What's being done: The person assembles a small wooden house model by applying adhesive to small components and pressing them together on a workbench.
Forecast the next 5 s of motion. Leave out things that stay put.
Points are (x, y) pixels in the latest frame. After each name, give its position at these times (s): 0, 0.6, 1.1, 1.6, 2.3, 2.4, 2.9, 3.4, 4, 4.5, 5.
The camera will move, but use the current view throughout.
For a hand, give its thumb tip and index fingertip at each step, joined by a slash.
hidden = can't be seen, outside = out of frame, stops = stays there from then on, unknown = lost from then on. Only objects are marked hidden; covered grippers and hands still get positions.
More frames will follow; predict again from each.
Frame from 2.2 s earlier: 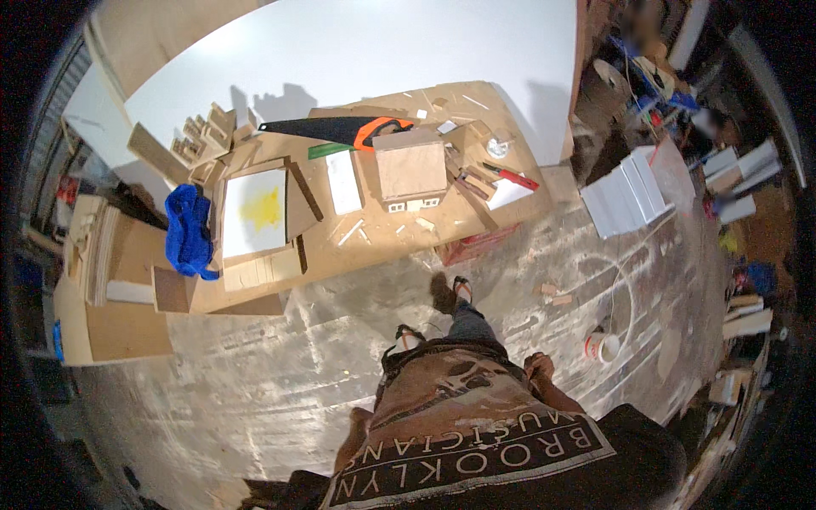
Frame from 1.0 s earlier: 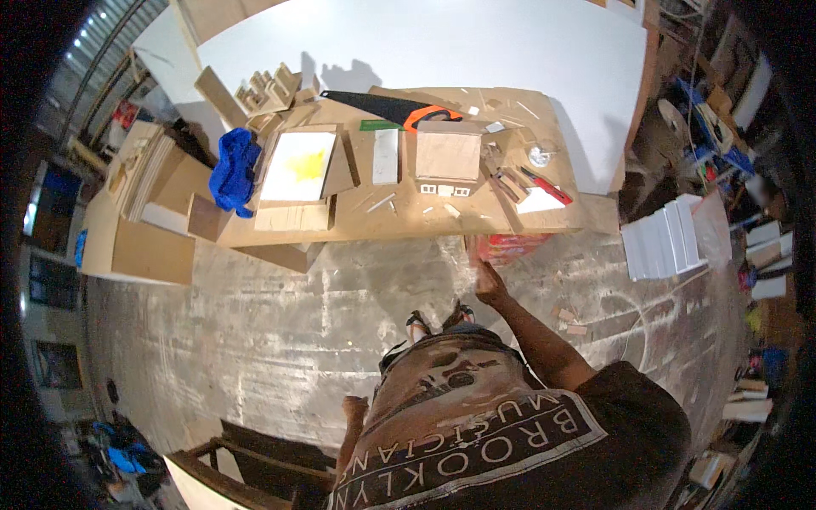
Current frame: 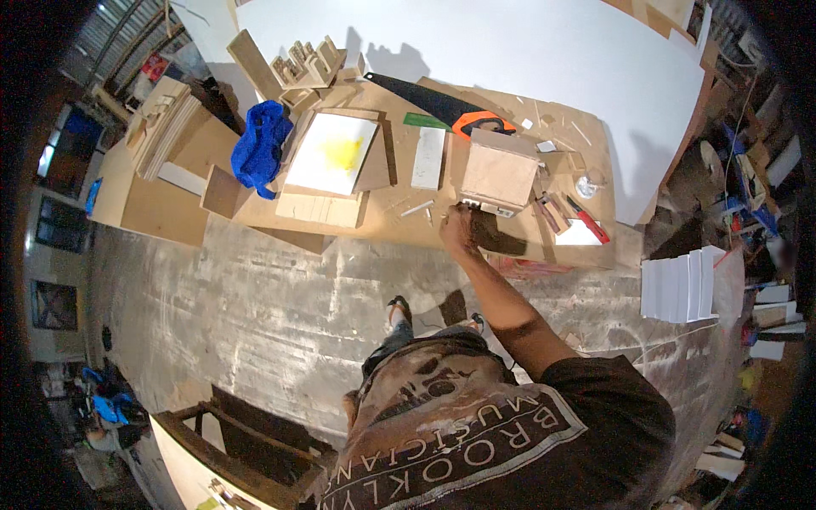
tiny thin wooden stick: (445, 217) (443, 224) (445, 265) (505, 304) (518, 338) (520, 339) (519, 340) (507, 341) (526, 268) (542, 266) hidden
left hand: (361, 385)/(362, 385) (320, 327)/(319, 327) (418, 273)/(420, 268) (494, 304)/(497, 299) (510, 318)/(509, 324) (508, 319)/(507, 326) (507, 330)/(506, 328) (499, 330)/(498, 330) (462, 199)/(462, 191) (506, 178)/(517, 141) (493, 176)/(506, 145)
right hand: (457, 217)/(454, 210) (455, 228)/(461, 223) (450, 266)/(451, 264) (504, 301)/(515, 290) (516, 329)/(518, 321) (513, 330)/(514, 324) (516, 330)/(515, 327) (507, 330)/(504, 334) (520, 274)/(523, 275) (535, 276)/(536, 275) (534, 233)/(535, 224)

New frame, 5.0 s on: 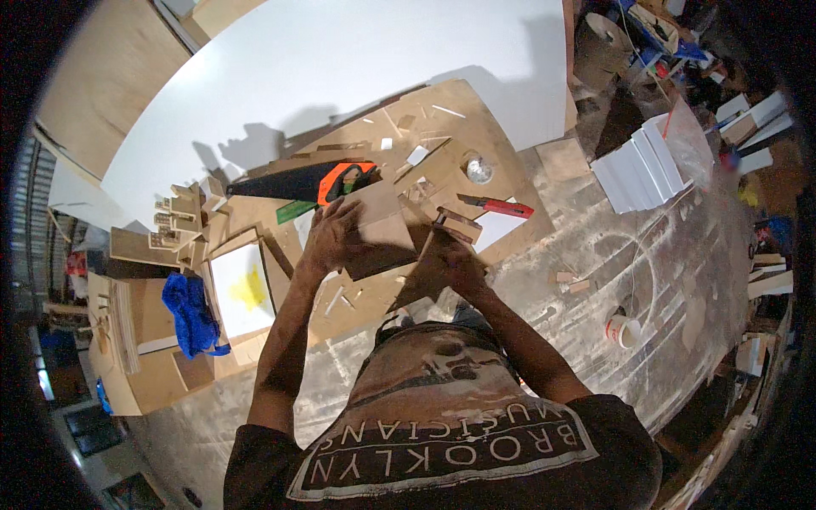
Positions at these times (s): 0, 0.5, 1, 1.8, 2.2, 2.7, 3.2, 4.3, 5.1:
left hand: (366, 246)/(360, 206) (355, 259)/(326, 219) (364, 311)/(364, 317) (350, 263)/(344, 261) (346, 259)/(339, 252) (345, 246)/(334, 232) (346, 247)/(339, 234) (347, 242)/(326, 221) (348, 248)/(335, 217)
right hand: (441, 262)/(438, 250) (499, 182)/(507, 172) (733, 186)/(733, 202) (416, 231)/(416, 224) (413, 235)/(413, 226) (411, 227)/(419, 203) (413, 227)/(418, 210) (403, 221)/(408, 191) (399, 226)/(393, 190)

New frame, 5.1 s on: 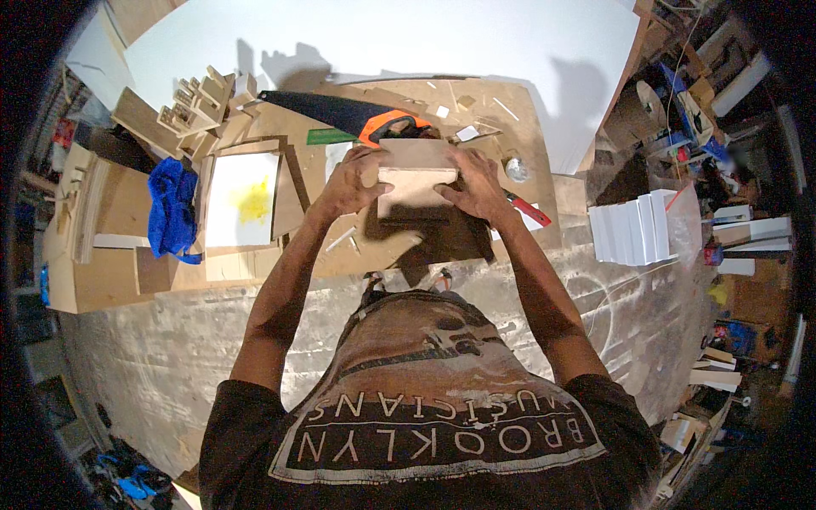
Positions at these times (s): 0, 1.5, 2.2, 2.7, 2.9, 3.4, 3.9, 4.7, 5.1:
left hand: (388, 188)/(388, 154) (481, 307)/(480, 297) (499, 307)/(502, 300) (542, 271)/(536, 266) (532, 260)/(529, 262) (526, 258)/(525, 272) (438, 286)/(422, 284) (387, 279)/(361, 276) (372, 191)/(343, 180)
right hand: (445, 186)/(453, 151) (491, 318)/(482, 308) (508, 316)/(496, 299) (552, 273)/(538, 263) (553, 261)/(540, 252) (544, 263)/(533, 252) (543, 237)/(534, 231) (537, 228)/(532, 222) (499, 223)/(494, 223)

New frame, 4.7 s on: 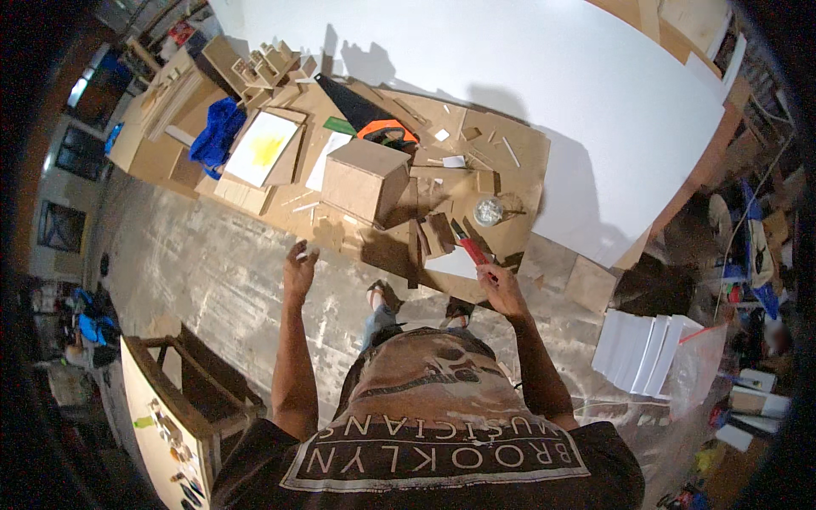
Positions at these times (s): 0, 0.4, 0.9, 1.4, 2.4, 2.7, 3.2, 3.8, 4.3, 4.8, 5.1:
left hand: (317, 251)/(305, 240) (321, 172)/(314, 158) (322, 168)/(345, 178) (319, 203)/(342, 201) (321, 187)/(340, 186) (333, 168)/(334, 139) (346, 170)/(341, 135) (383, 204)/(392, 159) (381, 195)/(392, 155) (357, 182)/(388, 154) (360, 175)/(390, 150)
right hand: (481, 277)/(480, 269) (444, 255)/(444, 254) (407, 212)/(402, 214) (403, 242)/(405, 228) (394, 237)/(410, 219) (412, 252)/(417, 239) (410, 221)/(417, 210) (411, 243)/(416, 235) (389, 240)/(388, 237) stops

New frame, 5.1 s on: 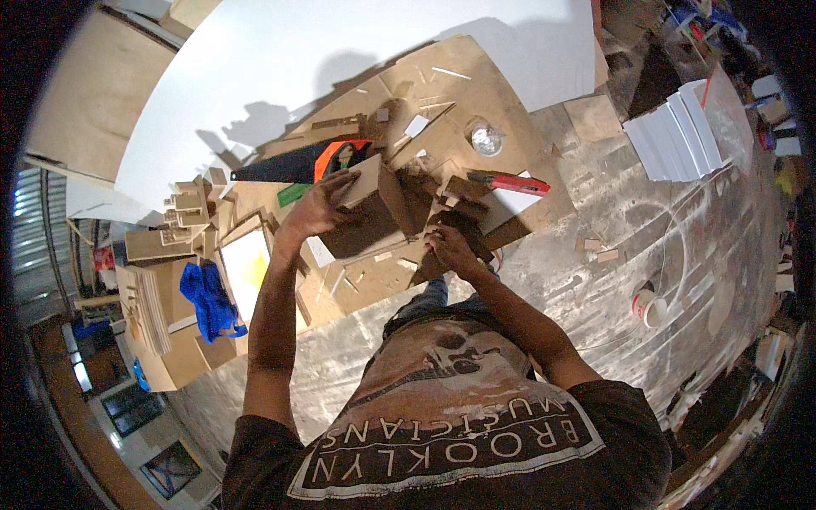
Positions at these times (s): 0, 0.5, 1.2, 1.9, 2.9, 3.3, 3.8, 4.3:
left hand: (354, 220)/(355, 175) (352, 204)/(355, 164) (341, 211)/(346, 172) stops
right hand: (429, 239)/(426, 239) (414, 232)/(410, 222) (407, 240)/(407, 239) (409, 239)/(402, 232) (395, 259)/(391, 234) (408, 245)/(406, 243) stops

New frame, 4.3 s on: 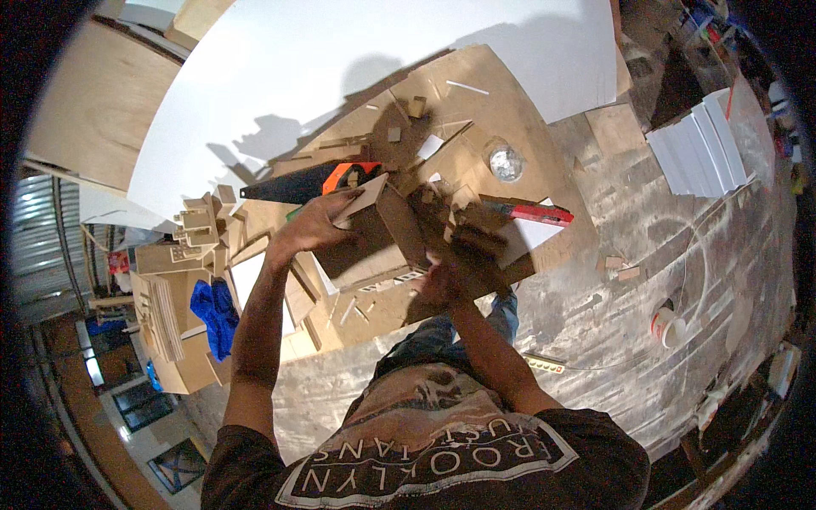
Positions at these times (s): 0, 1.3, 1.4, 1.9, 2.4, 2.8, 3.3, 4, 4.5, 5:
small wooden house model: (369, 233) (372, 252) stops
left hand: (351, 236)/(358, 191) (303, 273)/(302, 255) (327, 310)/(336, 304) (414, 286)/(414, 279) (414, 282)/(411, 274) (420, 280)/(414, 268) (421, 283)/(413, 277) (418, 277)/(406, 275) (388, 291)/(364, 280) (385, 290)/(373, 275)
right hand: (423, 263)/(416, 263) (445, 217)/(444, 189) (428, 191)/(430, 174) (378, 171)/(380, 174) (363, 183)/(377, 181) (359, 174)/(372, 171) (360, 181)/(372, 169) (348, 177)/(372, 182) (344, 187)/(369, 189) (400, 144)/(405, 152)

